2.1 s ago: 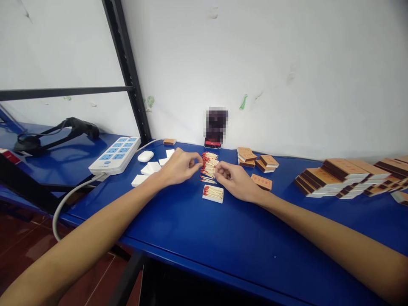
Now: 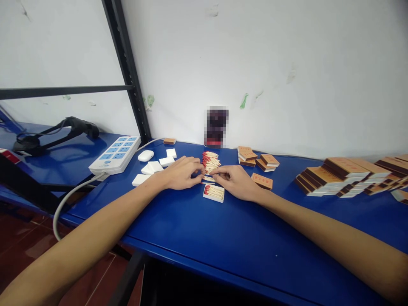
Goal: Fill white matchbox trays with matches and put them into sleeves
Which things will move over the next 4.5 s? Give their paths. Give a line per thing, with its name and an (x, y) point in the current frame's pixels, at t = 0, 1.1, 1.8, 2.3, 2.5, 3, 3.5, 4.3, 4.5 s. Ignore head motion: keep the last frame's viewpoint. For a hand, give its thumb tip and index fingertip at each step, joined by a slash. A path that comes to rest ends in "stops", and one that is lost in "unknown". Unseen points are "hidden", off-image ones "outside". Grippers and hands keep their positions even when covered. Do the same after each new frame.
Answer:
small bunch of red-tipped matches: (208, 178) (210, 180) (210, 180) (210, 180) (211, 180) (210, 179) (211, 179) (213, 187) (214, 188)
left hand: (204, 177)/(202, 178) (204, 181)/(203, 181) (208, 180)/(205, 180) (210, 180)/(204, 180) (211, 180)/(207, 180) (202, 179)/(204, 179) (200, 179)/(204, 181) (206, 181)/(201, 188) (209, 186)/(202, 191)
right hand: (214, 176)/(209, 179) (216, 177)/(215, 181) (213, 182)/(213, 184) (212, 180)/(213, 184) (213, 181)/(215, 184) (216, 181)/(218, 184) (218, 182)/(219, 184) (224, 194)/(225, 200) (223, 193)/(223, 196)

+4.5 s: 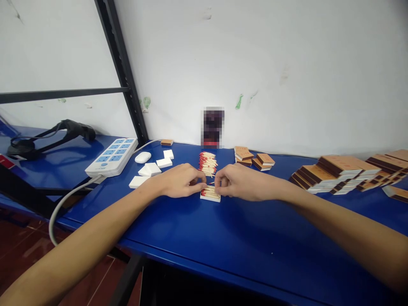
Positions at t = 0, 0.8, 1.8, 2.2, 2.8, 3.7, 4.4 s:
orange matchbox sleeve: hidden hidden hidden hidden hidden (255, 184) (232, 200)
left hand: (206, 186)/(199, 191) (210, 189)/(203, 191) (207, 185)/(201, 190) (207, 187)/(204, 191) (209, 189)/(208, 191) (212, 195)/(203, 193) (211, 206)/(206, 194)
right hand: (220, 193)/(220, 196) (218, 192)/(218, 196) (215, 195)/(217, 196) (218, 198)/(224, 202) (216, 198)/(217, 197) (258, 190)/(257, 182) (237, 211)/(232, 196)

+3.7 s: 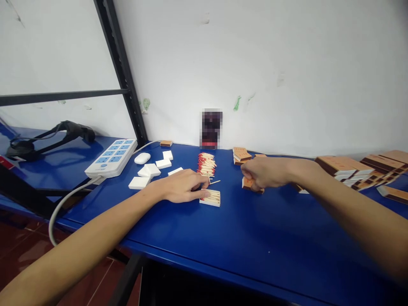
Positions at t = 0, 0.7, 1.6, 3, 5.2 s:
orange matchbox sleeve: (252, 184) (230, 200) (231, 198) (218, 192) hidden
left hand: (211, 195)/(201, 194) (209, 206)/(204, 194) (215, 202)/(201, 194) (211, 193)/(216, 184) (210, 167)/(204, 171)
right hand: (255, 191)/(255, 182) (235, 211)/(230, 196) (237, 206)/(236, 193) (221, 200)/(219, 191) unknown

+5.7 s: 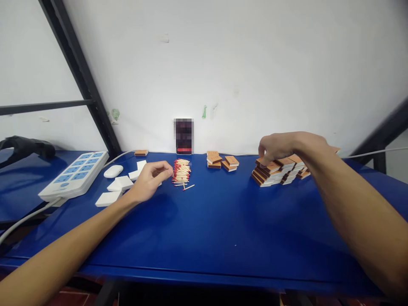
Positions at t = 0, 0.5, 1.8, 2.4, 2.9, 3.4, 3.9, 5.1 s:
empty white matchbox tray: hidden (152, 185) (182, 213) (183, 213) (186, 205) (187, 211) stops
orange matchbox sleeve: (214, 156) (214, 156) (214, 176) (214, 179) (215, 183) stops
left hand: (173, 172)/(171, 179) (156, 174)/(153, 175) (180, 194)/(182, 196) (179, 221)/(185, 207) (181, 214)/(176, 210) (170, 175)/(168, 184) (169, 181)/(169, 184) (175, 184)/(173, 187)

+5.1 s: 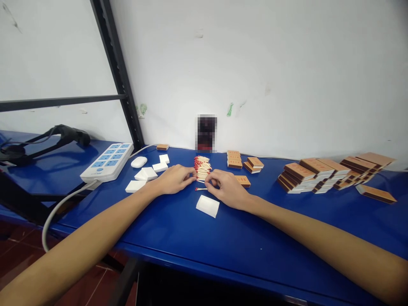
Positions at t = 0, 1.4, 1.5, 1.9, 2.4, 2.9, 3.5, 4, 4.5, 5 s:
right hand: (208, 184)/(207, 187) (211, 181)/(207, 183) (211, 181)/(205, 182) (212, 181)/(203, 181) (211, 181)/(203, 181) (211, 182)/(203, 184) (210, 184)/(204, 186) (213, 181)/(204, 180) (213, 182)/(206, 181) (215, 180)/(207, 180)

